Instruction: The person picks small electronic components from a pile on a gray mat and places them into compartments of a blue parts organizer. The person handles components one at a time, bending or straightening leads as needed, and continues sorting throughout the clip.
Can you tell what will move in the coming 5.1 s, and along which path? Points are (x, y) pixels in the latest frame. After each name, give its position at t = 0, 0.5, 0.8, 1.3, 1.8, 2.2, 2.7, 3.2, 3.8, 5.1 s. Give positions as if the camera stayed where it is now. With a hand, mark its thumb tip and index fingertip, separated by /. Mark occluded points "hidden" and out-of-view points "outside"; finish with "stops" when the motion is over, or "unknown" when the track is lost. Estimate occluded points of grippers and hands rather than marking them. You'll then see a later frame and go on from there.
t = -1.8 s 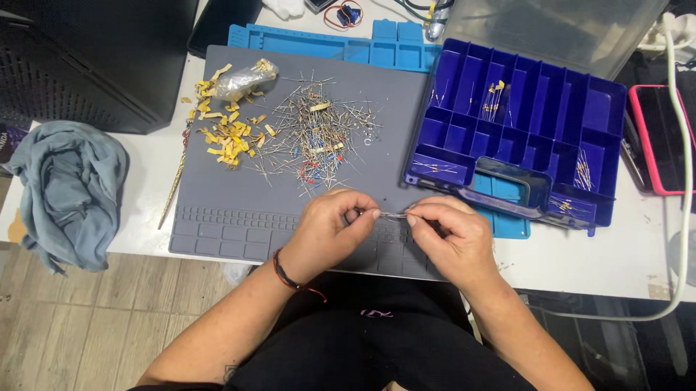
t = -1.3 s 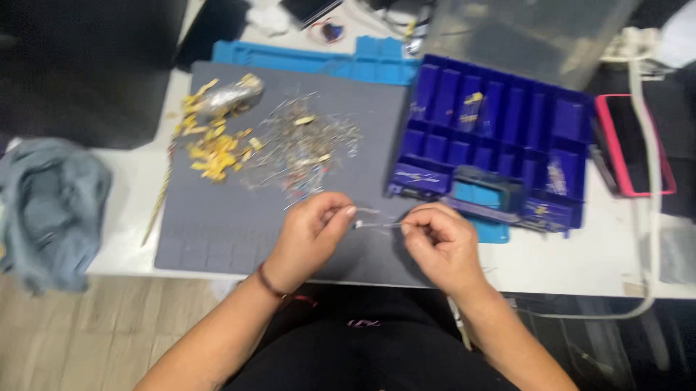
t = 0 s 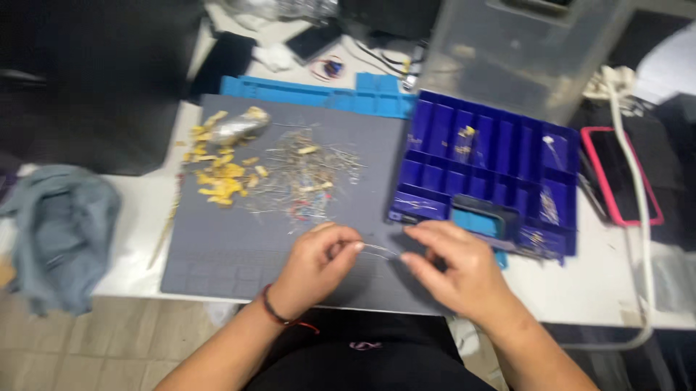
small tan resistor: (372, 248) (366, 244) (368, 242) (373, 250) (381, 254) (390, 255) (469, 245) (543, 236) (538, 236) hidden
left hand: (360, 245)/(360, 247) (357, 246)/(358, 243) (360, 250)/(360, 239) (360, 249)/(363, 247) (364, 254)/(364, 254) (365, 254)/(367, 255) (364, 253)/(367, 251) (364, 254)/(372, 244) (365, 254)/(363, 251) (366, 259)/(371, 245)
right hand: (404, 259)/(405, 232) (377, 246)/(376, 243) (385, 243)/(385, 242) (386, 252)/(383, 252) (398, 257)/(395, 255) (407, 259)/(405, 257) (486, 262)/(481, 257) (564, 246)/(561, 237) (562, 244)/(560, 234) (377, 259)/(381, 255)

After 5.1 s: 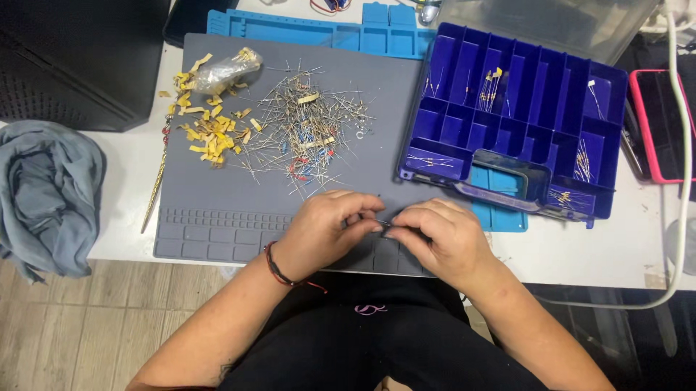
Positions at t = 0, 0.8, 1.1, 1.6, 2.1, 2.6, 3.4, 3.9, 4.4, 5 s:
small tan resistor: (384, 225) (387, 219) (387, 218) (389, 220) (390, 224) (390, 224) (594, 195) (572, 196) (549, 177) (430, 165)
left hand: (376, 226)/(381, 211) (373, 218)/(376, 214) (373, 218)/(377, 213) (375, 218)/(378, 211) (378, 223)/(380, 218) (380, 222)/(379, 227) (377, 227)/(379, 225) (378, 226)/(378, 225) (381, 228)/(379, 226) (368, 235)/(365, 228)
right hand: (388, 225)/(392, 222) (395, 222)/(393, 217) (397, 219)/(392, 216) (400, 223)/(398, 222) (402, 227)/(400, 229) (405, 227)/(406, 232) (615, 209)/(615, 204) (593, 207)/(588, 197) (573, 193)/(578, 179) (449, 166)/(450, 163)

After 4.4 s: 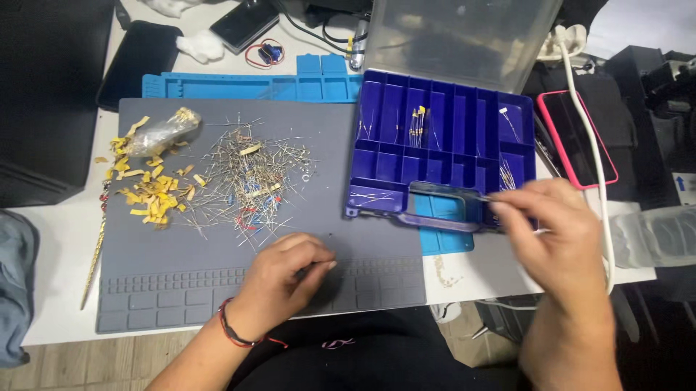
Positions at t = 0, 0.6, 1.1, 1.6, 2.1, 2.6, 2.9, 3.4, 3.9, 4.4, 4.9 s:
small tan resistor: (474, 197) (370, 197) (372, 198) (364, 198) hidden hidden hidden hidden hidden hidden hidden
left hand: (331, 264)/(330, 262) (317, 273)/(315, 267) (282, 201)/(280, 205) (294, 196)/(288, 207) (329, 237)/(332, 234) (283, 177)/(283, 173) (297, 180)/(296, 187) (301, 185)/(294, 184) (329, 222)/(339, 216) (340, 229)/(343, 221) (330, 233)/(341, 221)
right hand: (496, 208)/(498, 196) (387, 196)/(388, 193) (391, 192)/(392, 194) (380, 200)/(379, 199) (339, 244)/(344, 241) (355, 232)/(359, 233) (358, 228)/(361, 231) (354, 230)/(360, 230) (350, 235)/(350, 231) (349, 235)/(351, 230) (353, 232)/(356, 231)

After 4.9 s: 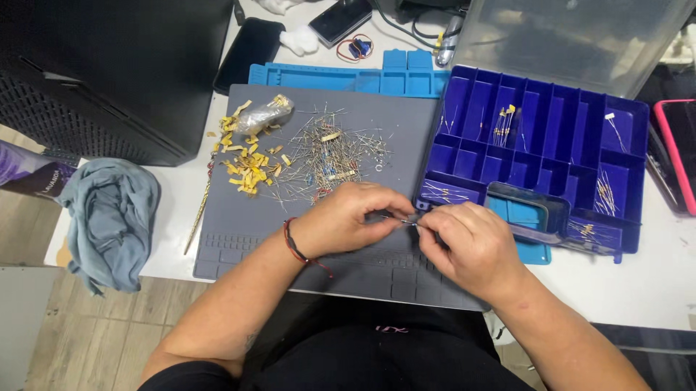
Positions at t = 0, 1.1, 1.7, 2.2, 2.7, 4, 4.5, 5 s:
small blue resistor: (411, 223) (414, 222) (413, 217) (417, 215) (429, 221) hidden hidden hidden
small blue resistor: (411, 219) (414, 221) (412, 217) (416, 215) (427, 221) hidden hidden hidden
small resistor with thin leads: hidden hidden hidden hidden hidden (386, 232) (394, 235) (402, 238)
left hand: (398, 223)/(411, 212) (402, 220)/(410, 217) (398, 221)/(403, 225) (404, 221)/(408, 224) (418, 226)/(423, 227) (375, 177)/(381, 178) (393, 243)/(383, 228) (381, 232)/(377, 234)
right hand: (421, 225)/(424, 225) (421, 223)/(423, 226) (428, 217)/(425, 216) (431, 217)/(431, 201) (441, 217)/(440, 216) (523, 129)/(525, 118) (499, 186)/(506, 176) (410, 252)/(412, 235)

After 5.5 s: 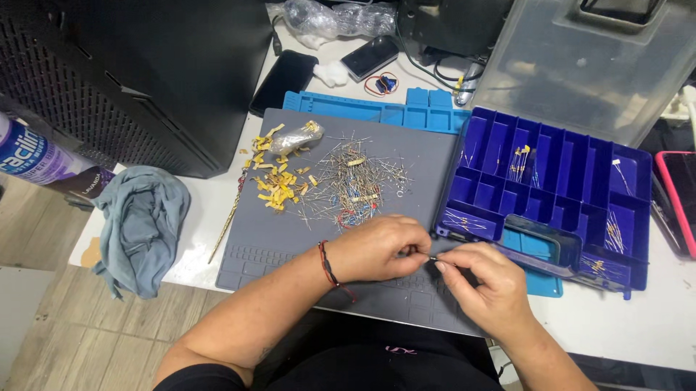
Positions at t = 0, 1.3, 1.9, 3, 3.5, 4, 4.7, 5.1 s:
small resistor with thin leads: (433, 258) (444, 254) (443, 252) (600, 259) (603, 266) hidden hidden hidden
left hand: (421, 260)/(421, 258) (428, 257)/(431, 254) (431, 256)/(438, 248) (422, 238)/(429, 238) (416, 223)/(416, 221) (373, 208)/(376, 208) (358, 203)/(359, 204) (360, 201)/(362, 203)
right hand: (440, 266)/(440, 259) (458, 258)/(456, 256) (460, 254)/(458, 255) (618, 270)/(616, 268) (633, 277)/(625, 268) (611, 276)/(612, 265) (387, 238)/(370, 235) (381, 238)/(370, 240)

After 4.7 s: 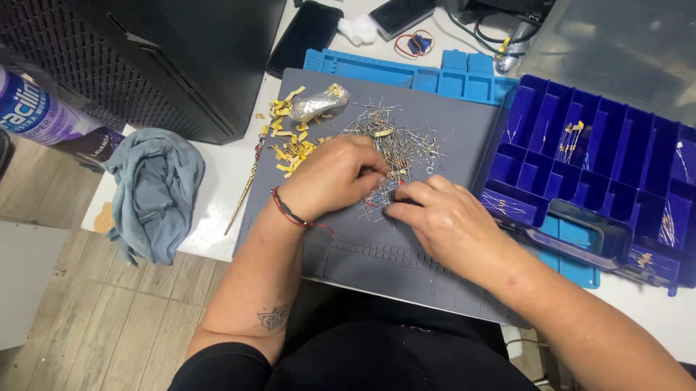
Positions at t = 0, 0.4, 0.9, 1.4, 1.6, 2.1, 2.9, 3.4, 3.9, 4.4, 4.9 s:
left hand: (378, 177)/(380, 178) (381, 175)/(383, 177) (384, 175)/(383, 175) (388, 174)/(390, 173) (410, 185)/(417, 181) (417, 197)/(423, 195) (412, 191)/(415, 190) (414, 193)/(417, 191) (416, 198)/(419, 195) (416, 195)/(420, 193) (416, 191)/(421, 191)
right hand: (408, 216)/(390, 212) (402, 215)/(389, 217) (398, 214)/(393, 219) (408, 215)/(405, 206) (421, 203)/(425, 198) (428, 203)/(426, 197) (448, 190)/(444, 175) (448, 189)/(443, 178) (439, 197)/(431, 182) (448, 194)/(445, 173) (457, 195)/(453, 174)

